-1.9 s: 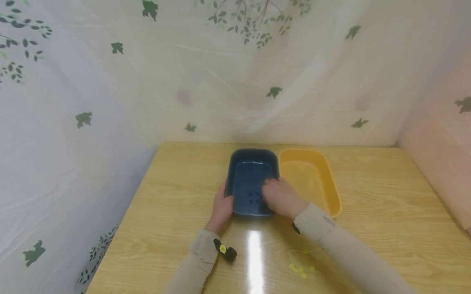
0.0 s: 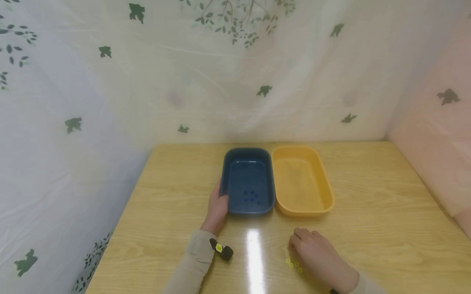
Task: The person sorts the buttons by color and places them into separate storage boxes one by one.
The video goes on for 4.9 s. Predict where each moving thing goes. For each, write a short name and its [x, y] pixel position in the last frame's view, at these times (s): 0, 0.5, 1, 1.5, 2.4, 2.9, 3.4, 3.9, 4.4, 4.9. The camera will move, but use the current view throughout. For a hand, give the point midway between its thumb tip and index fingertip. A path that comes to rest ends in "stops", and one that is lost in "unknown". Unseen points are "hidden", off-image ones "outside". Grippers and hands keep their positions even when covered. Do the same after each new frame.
right hand: [295, 249] [295, 251] [290, 255] [287, 258] [297, 260] stops

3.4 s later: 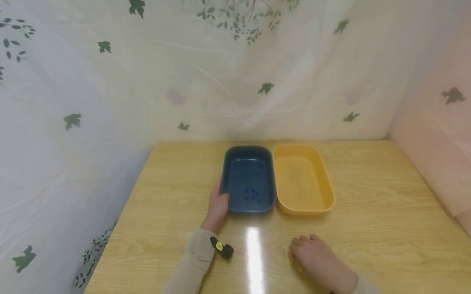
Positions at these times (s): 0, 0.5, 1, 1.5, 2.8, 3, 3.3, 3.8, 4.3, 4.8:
right hand: [296, 258] [296, 258] [295, 259] [295, 259] [295, 259] [294, 260] [294, 261] [304, 229] [312, 194] [310, 190]

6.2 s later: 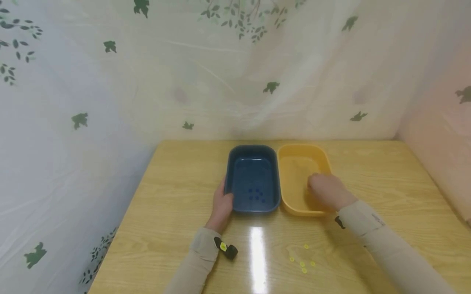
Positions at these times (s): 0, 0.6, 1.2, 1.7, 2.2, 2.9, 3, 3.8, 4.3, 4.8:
right hand: [314, 190] [317, 189] [317, 209] [306, 246] [311, 248] [312, 247] [312, 247] [312, 247] [314, 232] [320, 202]

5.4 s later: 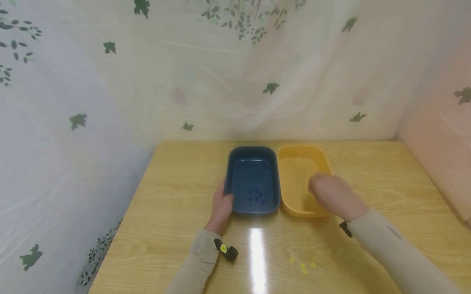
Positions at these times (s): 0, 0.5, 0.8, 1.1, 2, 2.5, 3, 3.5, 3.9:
right hand: [316, 192] [313, 188] [314, 188] [315, 187] [318, 187] [322, 190] [325, 209] [323, 237] unknown

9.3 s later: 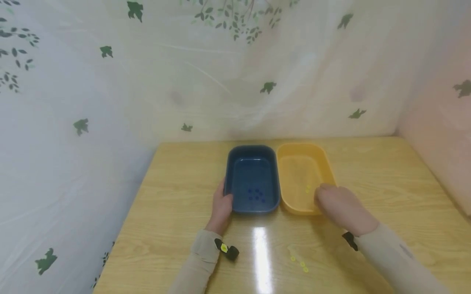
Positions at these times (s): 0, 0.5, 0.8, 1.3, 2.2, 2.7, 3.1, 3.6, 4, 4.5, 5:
right hand: [321, 203] [315, 198] [312, 194] [312, 195] [311, 195] [312, 196] [317, 197] [323, 211] [317, 236] [306, 258] [304, 259]

